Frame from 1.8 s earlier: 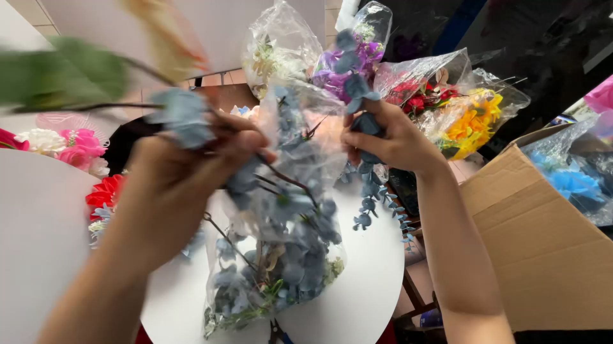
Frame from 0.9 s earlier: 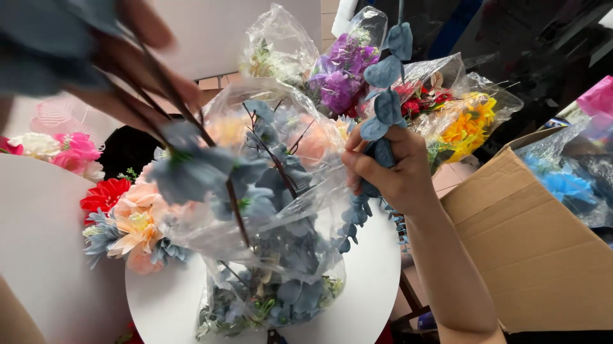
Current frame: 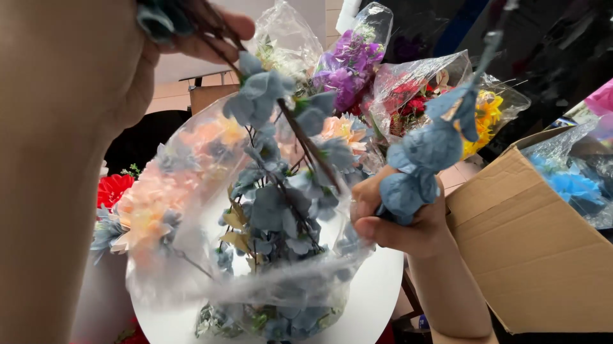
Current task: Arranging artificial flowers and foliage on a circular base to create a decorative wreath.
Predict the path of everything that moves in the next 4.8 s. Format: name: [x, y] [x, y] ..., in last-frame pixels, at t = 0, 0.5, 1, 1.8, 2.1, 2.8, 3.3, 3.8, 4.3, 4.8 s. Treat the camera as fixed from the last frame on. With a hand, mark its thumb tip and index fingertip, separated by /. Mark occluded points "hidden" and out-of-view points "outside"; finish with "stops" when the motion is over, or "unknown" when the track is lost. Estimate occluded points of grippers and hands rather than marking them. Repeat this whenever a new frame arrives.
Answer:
blue eucalyptus sprig: [405, 191] [450, 208] [453, 183] [445, 200] [403, 185] [363, 182] [391, 176] [398, 169] [389, 151] [425, 159]
bunch of stems with blue, green and tan leaves: [206, 29] [220, 84] [277, 131] [271, 170] [284, 169] [321, 169] [365, 152] [368, 150] [320, 135] [320, 135]
clear plastic bag of blue foliage: [268, 239] [281, 246] [286, 250] [282, 250] [281, 250] [281, 250] [281, 250] [284, 246] [285, 239] [308, 231]
bunch of dusty blue leaf stems: [273, 205] [273, 205] [273, 205] [273, 205] [273, 205] [305, 207] [309, 187] [289, 159] [305, 171] [296, 186]
left hand: [154, 59]/[229, 17] [250, 88]/[234, 89] [309, 171]/[295, 164] [290, 206]/[268, 175] [301, 209]/[291, 173] [319, 209]/[316, 193] [321, 220]/[317, 195] [305, 172]/[306, 157] [316, 177]/[298, 143] [251, 253]/[248, 179]
right hand: [359, 222]/[369, 212] [398, 228]/[406, 220] [402, 198]/[412, 192] [394, 219]/[405, 213] [366, 200]/[372, 196] [326, 202]/[348, 181] [349, 185]/[366, 168] [346, 181]/[361, 165] [347, 161]/[362, 131] [379, 168]/[388, 158]

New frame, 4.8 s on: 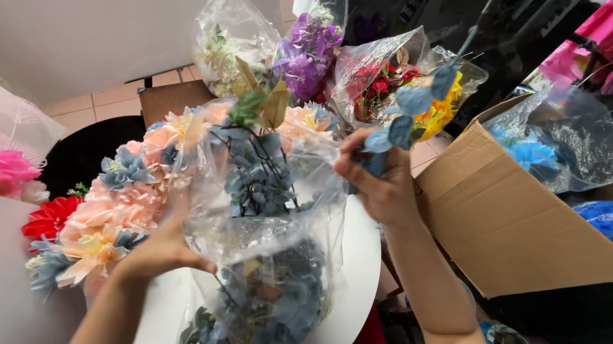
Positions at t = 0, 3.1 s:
blue eucalyptus sprig: [383, 148] [370, 260]
clear plastic bag of blue foliage: [268, 239] [148, 55]
left hand: [215, 266]/[206, 184] [155, 246]/[148, 226]
right hand: [337, 163]/[346, 151] [363, 285]/[365, 275]

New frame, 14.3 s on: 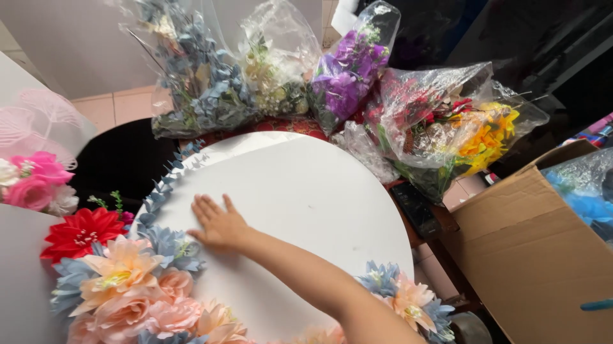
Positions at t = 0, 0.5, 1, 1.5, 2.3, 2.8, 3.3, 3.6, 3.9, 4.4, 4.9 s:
blue eucalyptus sprig: hidden hidden hidden hidden [285, 199] [396, 176] [453, 174] [452, 192] [391, 209] [348, 205] [320, 200]
right hand: [189, 230]/[193, 205] [322, 205]/[351, 186] [444, 263]/[444, 263] [285, 292]/[284, 239] [451, 279]/[440, 269] [444, 278]/[432, 269] [442, 253]/[443, 244] [447, 254]/[435, 245] [420, 299]/[413, 285] [408, 323]/[410, 330] [411, 313]/[416, 322]

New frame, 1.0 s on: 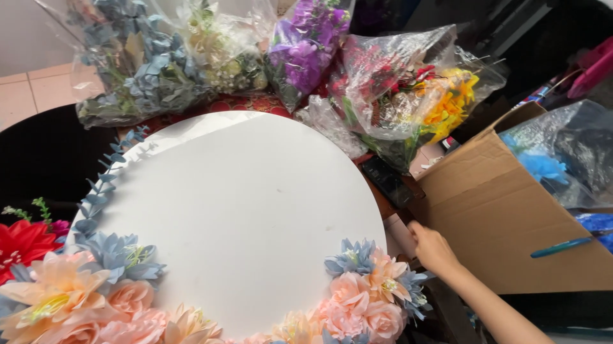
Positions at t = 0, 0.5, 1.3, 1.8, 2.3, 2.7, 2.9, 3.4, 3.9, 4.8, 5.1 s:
blue eucalyptus sprig: hidden hidden [236, 195] [358, 156] [414, 150] [414, 169] [355, 190] [311, 190] [281, 187] [259, 173] [262, 172]
small pink flower head: hidden hidden hidden hidden hidden hidden hidden hidden [366, 293] [288, 242] [288, 242]
right hand: [409, 237]/[409, 236] [251, 291]/[245, 233] [415, 251]/[405, 243] [409, 255]/[398, 247] [406, 233]/[407, 223] [411, 231]/[400, 223] [388, 276]/[381, 262] [377, 302]/[380, 308] [380, 291]/[385, 299] [394, 244]/[415, 218] [393, 289]/[360, 268]

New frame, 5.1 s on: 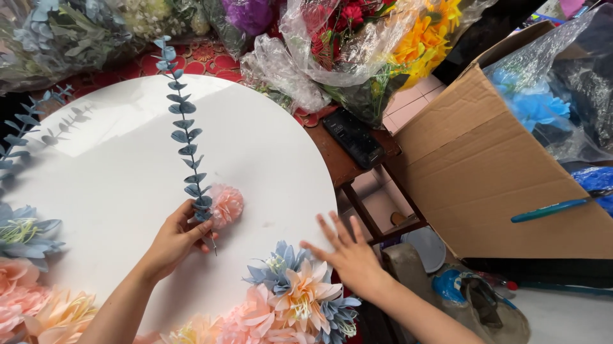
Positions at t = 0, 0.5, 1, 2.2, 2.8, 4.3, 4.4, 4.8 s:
blue eucalyptus sprig: [185, 129] [196, 132] [345, 143] [388, 162] [398, 173] [346, 170] [345, 169] [334, 186]
left hand: [210, 222]/[211, 214] [214, 227]/[216, 215] [333, 238]/[338, 212] [321, 256]/[326, 258] [323, 256]/[328, 260] [233, 230]/[233, 223] stops
right hand: [351, 253]/[309, 232] [358, 230]/[340, 209] [338, 232]/[334, 211] [361, 221]/[366, 197] [366, 215]/[367, 210] [333, 224]/[334, 219] [332, 224]/[332, 219] [320, 240]/[323, 236]

